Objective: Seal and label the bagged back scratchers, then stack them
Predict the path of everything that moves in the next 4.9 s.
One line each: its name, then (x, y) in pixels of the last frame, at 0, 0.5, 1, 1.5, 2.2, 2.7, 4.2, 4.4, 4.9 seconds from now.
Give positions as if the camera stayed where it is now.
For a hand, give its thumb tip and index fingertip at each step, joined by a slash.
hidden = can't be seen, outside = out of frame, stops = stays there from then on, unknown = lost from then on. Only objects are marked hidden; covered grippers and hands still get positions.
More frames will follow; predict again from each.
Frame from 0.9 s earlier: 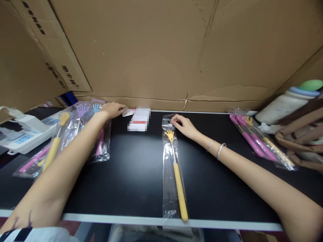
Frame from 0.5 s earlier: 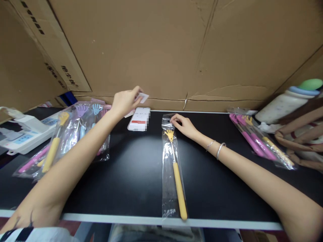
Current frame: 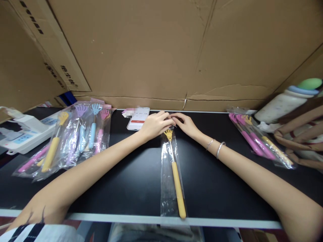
pink and white label card: (156, 109) (170, 120) (172, 120) (171, 120) (171, 119) (171, 120) (172, 117) stops
left hand: (172, 124)/(172, 124) (168, 122)/(174, 122) (169, 124)/(170, 112) (169, 123)/(168, 114) (168, 124)/(167, 115) (169, 124)/(168, 115) (169, 126)/(168, 122) (167, 124)/(169, 124) (164, 127)/(164, 123)
right hand: (172, 118)/(168, 118) (173, 117)/(172, 122) (175, 116)/(171, 116) (175, 116)/(171, 115) (175, 116)/(171, 115) (175, 117)/(171, 116) (175, 116)/(176, 117) stops

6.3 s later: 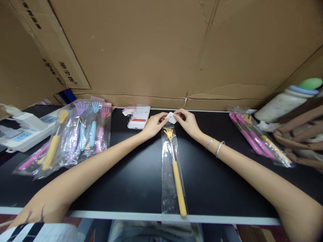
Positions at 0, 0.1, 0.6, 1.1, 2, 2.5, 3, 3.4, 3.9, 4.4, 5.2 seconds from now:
left hand: (169, 120)/(171, 117) (169, 120)/(171, 117) (166, 124)/(169, 118) (166, 119)/(169, 118) (165, 116)/(167, 115) stops
right hand: (174, 115)/(174, 116) (173, 115)/(173, 116) (172, 115)/(173, 116) (175, 114)/(175, 115) (169, 111)/(168, 112) (170, 116)/(171, 116) stops

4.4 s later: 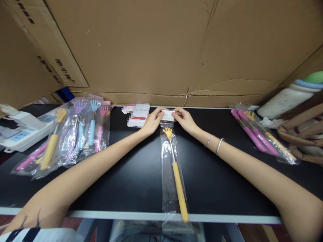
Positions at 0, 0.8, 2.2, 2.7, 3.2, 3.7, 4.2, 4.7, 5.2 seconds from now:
pink and white label card: (168, 116) (168, 117) (168, 120) stops

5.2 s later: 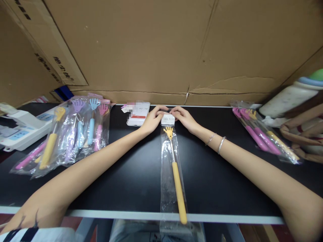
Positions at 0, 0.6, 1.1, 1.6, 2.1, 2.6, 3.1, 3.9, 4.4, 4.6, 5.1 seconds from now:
yellow back scratcher in clear bag: (173, 169) (174, 172) (173, 170) (172, 167) (172, 165) stops

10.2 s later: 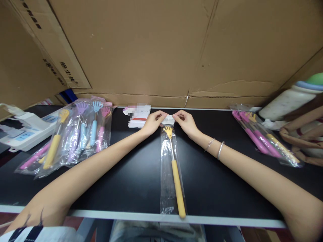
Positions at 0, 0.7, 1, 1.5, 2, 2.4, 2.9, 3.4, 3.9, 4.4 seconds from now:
yellow back scratcher in clear bag: (173, 166) (173, 167) (173, 167) (173, 167) (174, 166) (174, 166) (175, 167) (185, 165) (185, 164) (181, 162)

